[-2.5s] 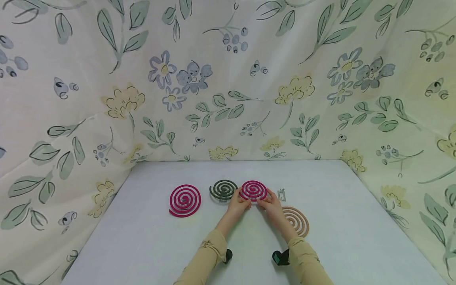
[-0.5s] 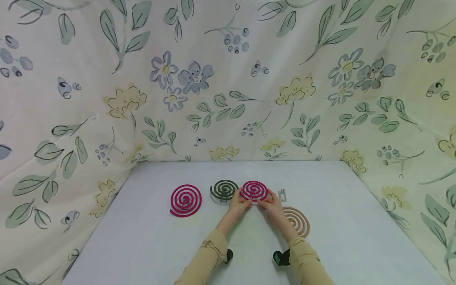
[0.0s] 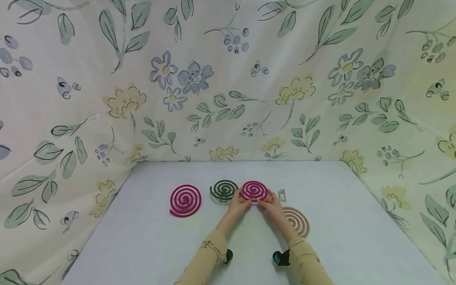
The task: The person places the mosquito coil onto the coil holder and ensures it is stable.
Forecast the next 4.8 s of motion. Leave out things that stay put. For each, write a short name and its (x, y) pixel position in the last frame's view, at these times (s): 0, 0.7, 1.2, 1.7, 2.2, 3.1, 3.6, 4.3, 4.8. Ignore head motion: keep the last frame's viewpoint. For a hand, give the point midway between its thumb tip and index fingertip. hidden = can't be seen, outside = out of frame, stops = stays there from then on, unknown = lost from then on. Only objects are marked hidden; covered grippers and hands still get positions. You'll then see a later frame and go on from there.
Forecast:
left hand: (247, 196) (247, 195) (247, 196) (247, 196) (246, 196) (246, 195) (246, 195) (248, 198) (250, 205)

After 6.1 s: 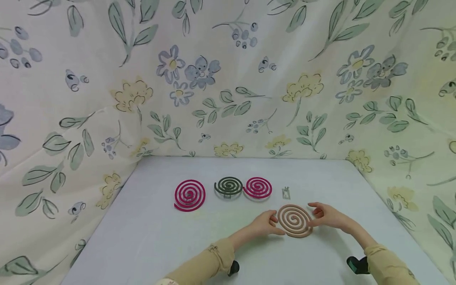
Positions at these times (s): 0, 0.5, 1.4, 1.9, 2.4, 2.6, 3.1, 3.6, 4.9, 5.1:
tan mosquito coil: (295, 220) (295, 220) (289, 214) (288, 202) (290, 194) (290, 193) (290, 192) (289, 188) stops
left hand: (280, 224) (280, 224) (277, 215) (277, 206) (280, 199) stops
right hand: (309, 216) (309, 224) (301, 220) (301, 207) (304, 199) (304, 199) (304, 200) (302, 197) stops

